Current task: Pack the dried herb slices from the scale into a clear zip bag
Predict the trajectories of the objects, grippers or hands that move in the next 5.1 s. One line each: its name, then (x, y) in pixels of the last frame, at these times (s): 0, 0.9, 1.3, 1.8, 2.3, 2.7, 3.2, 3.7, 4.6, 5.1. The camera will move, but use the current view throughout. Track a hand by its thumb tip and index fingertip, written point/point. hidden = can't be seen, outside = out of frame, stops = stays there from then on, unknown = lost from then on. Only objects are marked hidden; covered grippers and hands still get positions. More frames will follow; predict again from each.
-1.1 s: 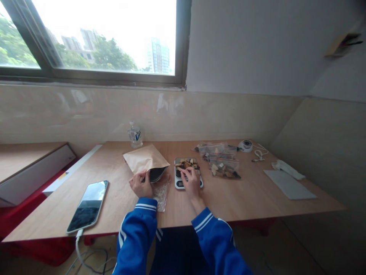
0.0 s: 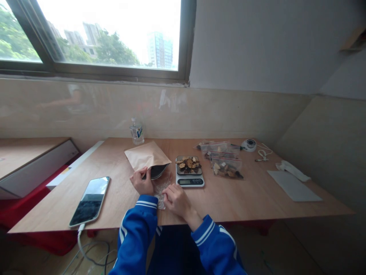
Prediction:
brown kraft paper pouch: (148, 159) (155, 161) (148, 153) stops
clear zip bag: (162, 191) (162, 191) (162, 185) (158, 189) (169, 190) (173, 182) (161, 185) (163, 185) (162, 184) (164, 189)
handful of dried herb slices: (189, 163) (189, 163) (189, 163) (189, 163) (189, 163) (189, 163) (187, 162) (192, 162) (167, 174) (160, 174)
left hand: (149, 169)/(147, 170) (156, 173)/(153, 178) (139, 171)/(139, 166) (169, 197)/(161, 200) (172, 190)/(173, 196) (154, 186)/(157, 195) (156, 183)/(158, 193) (158, 183)/(160, 193) (161, 185)/(163, 193) (160, 185)/(164, 185)
right hand: (166, 195)/(163, 196) (167, 191)/(161, 176) (169, 191)/(161, 180) (173, 189)/(166, 188) (173, 189)/(175, 190) (189, 179)/(189, 187) (187, 167)/(191, 156) (193, 163)/(194, 161) (170, 174)/(171, 177) (158, 176)/(155, 177)

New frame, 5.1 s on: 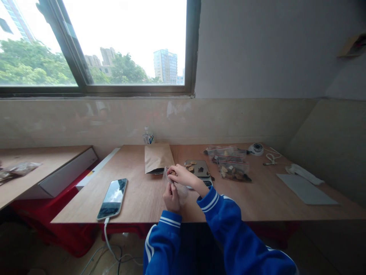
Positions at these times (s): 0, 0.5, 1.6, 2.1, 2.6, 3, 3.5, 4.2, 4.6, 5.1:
handful of dried herb slices: (173, 174) (174, 187) (172, 187) (174, 186) stops
left hand: (173, 184)/(176, 185) (167, 185)/(171, 193) (166, 184)/(170, 192) (168, 183)/(171, 190) stops
right hand: (170, 176)/(168, 177) (180, 171)/(173, 172) (188, 170)/(183, 166) (209, 173)/(208, 170) (208, 172)/(208, 171) (194, 168)/(192, 168) (215, 177)/(212, 172) (194, 168)/(194, 164) (201, 171)/(198, 167) (189, 167)/(188, 167)

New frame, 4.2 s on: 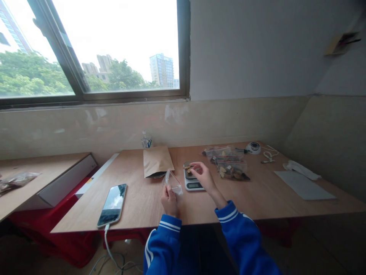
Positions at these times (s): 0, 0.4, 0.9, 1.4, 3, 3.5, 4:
small bunch of dried herb slices: (189, 170) (189, 170) (189, 170) (189, 170) (190, 167) (166, 182) (170, 189)
right hand: (193, 170)/(192, 166) (200, 173)/(197, 169) (188, 169)/(187, 169) (194, 174)/(194, 172) (190, 167)/(188, 166) (169, 178)/(163, 173) (175, 187)/(174, 186)

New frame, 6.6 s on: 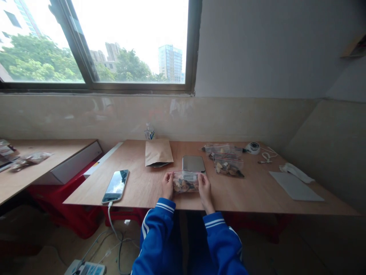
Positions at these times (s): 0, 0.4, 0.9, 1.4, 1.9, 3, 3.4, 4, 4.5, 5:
clear zip bag: (185, 183) (187, 183) (187, 184) (193, 184) (191, 185) (191, 186) stops
handful of dried herb slices: (185, 186) (187, 185) (187, 187) (191, 188) (191, 188) (191, 188) (191, 189) (191, 189) stops
left hand: (174, 173)/(174, 176) (174, 173)/(175, 174) (172, 173)/(172, 175) (178, 174)/(178, 175) (178, 174)/(177, 175) (181, 174)/(179, 176) (181, 175)/(180, 176) (182, 175)/(181, 177) stops
right hand: (200, 175)/(197, 174) (203, 175)/(201, 174) (203, 175)/(200, 175) (207, 174)/(206, 176) (206, 175)/(204, 175) (205, 177)/(204, 176) (205, 176)/(203, 177) (203, 176)/(201, 177) (200, 177)/(200, 178) (188, 177)/(189, 176)

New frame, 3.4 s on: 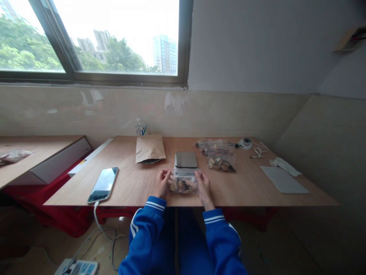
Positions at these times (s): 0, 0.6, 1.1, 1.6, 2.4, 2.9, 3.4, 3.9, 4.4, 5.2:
clear zip bag: (183, 183) (183, 182) (183, 183) (180, 184) (182, 184) (181, 185) (221, 155) (220, 163) stops
handful of dried herb slices: (182, 185) (182, 185) (182, 187) (179, 187) (180, 187) (181, 188) (220, 159) (217, 166) stops
left hand: (172, 171)/(170, 173) (172, 172)/(172, 174) (173, 172)/(174, 173) (173, 173)/(173, 172) (172, 172)/(172, 172) (168, 171)/(171, 174) (168, 170)/(172, 174) (168, 170)/(171, 174) (150, 170)/(140, 165) (150, 130)/(150, 129)
right hand: (196, 172)/(194, 172) (193, 172)/(192, 172) (191, 173)/(191, 174) (179, 173)/(179, 172) (180, 173)/(179, 175) (187, 175)/(183, 178) (225, 144)/(226, 142) (219, 168)/(218, 162) stops

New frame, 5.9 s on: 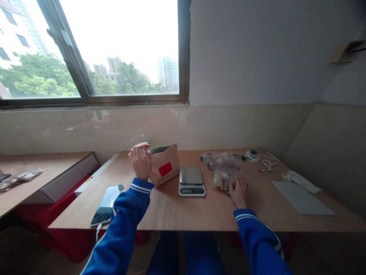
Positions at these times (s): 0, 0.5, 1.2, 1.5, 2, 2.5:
clear zip bag: (226, 179) (227, 177) (227, 185) (199, 166) (163, 195) (164, 201)
handful of dried herb slices: (224, 183) (226, 182) (227, 187) (198, 168) (164, 193) (163, 195)
left hand: (148, 151)/(149, 148) (169, 199)/(172, 203) (163, 207)/(169, 211) (163, 209)/(168, 212) (162, 208)/(164, 214) (158, 205)/(160, 210)
right hand: (232, 181)/(233, 174) (235, 181)/(241, 177) (239, 187)/(238, 185) (208, 173)/(206, 170) (165, 214)/(161, 208) (168, 204)/(167, 207)

